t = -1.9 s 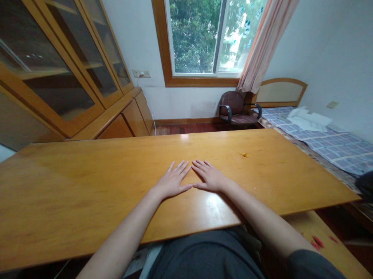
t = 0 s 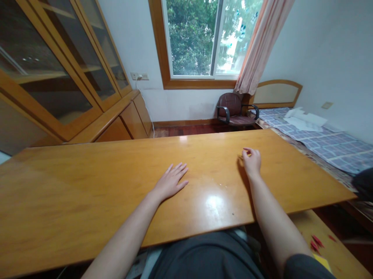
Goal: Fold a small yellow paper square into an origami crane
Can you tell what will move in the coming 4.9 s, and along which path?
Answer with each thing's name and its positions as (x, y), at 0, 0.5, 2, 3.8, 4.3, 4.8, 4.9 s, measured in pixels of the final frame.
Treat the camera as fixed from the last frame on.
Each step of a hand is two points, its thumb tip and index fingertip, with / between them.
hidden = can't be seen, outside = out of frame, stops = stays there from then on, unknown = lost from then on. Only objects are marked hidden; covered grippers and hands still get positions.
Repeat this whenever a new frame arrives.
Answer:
small yellow origami crane: (245, 156) (247, 156) (345, 206) (309, 233) stops
yellow paper square: (322, 262) (322, 262) (322, 262) hidden hidden outside outside
right hand: (244, 151)/(243, 149) (242, 155)/(242, 153) (343, 207)/(348, 206) unknown

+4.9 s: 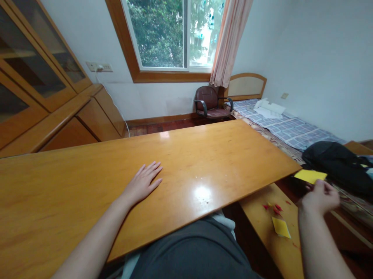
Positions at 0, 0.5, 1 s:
yellow paper square: (311, 177) (192, 157) (158, 171)
left hand: (161, 180)/(163, 168) (159, 178)/(162, 171) (155, 175)/(154, 178)
right hand: (318, 180)/(321, 181) (201, 154)/(202, 155) (165, 166)/(166, 166)

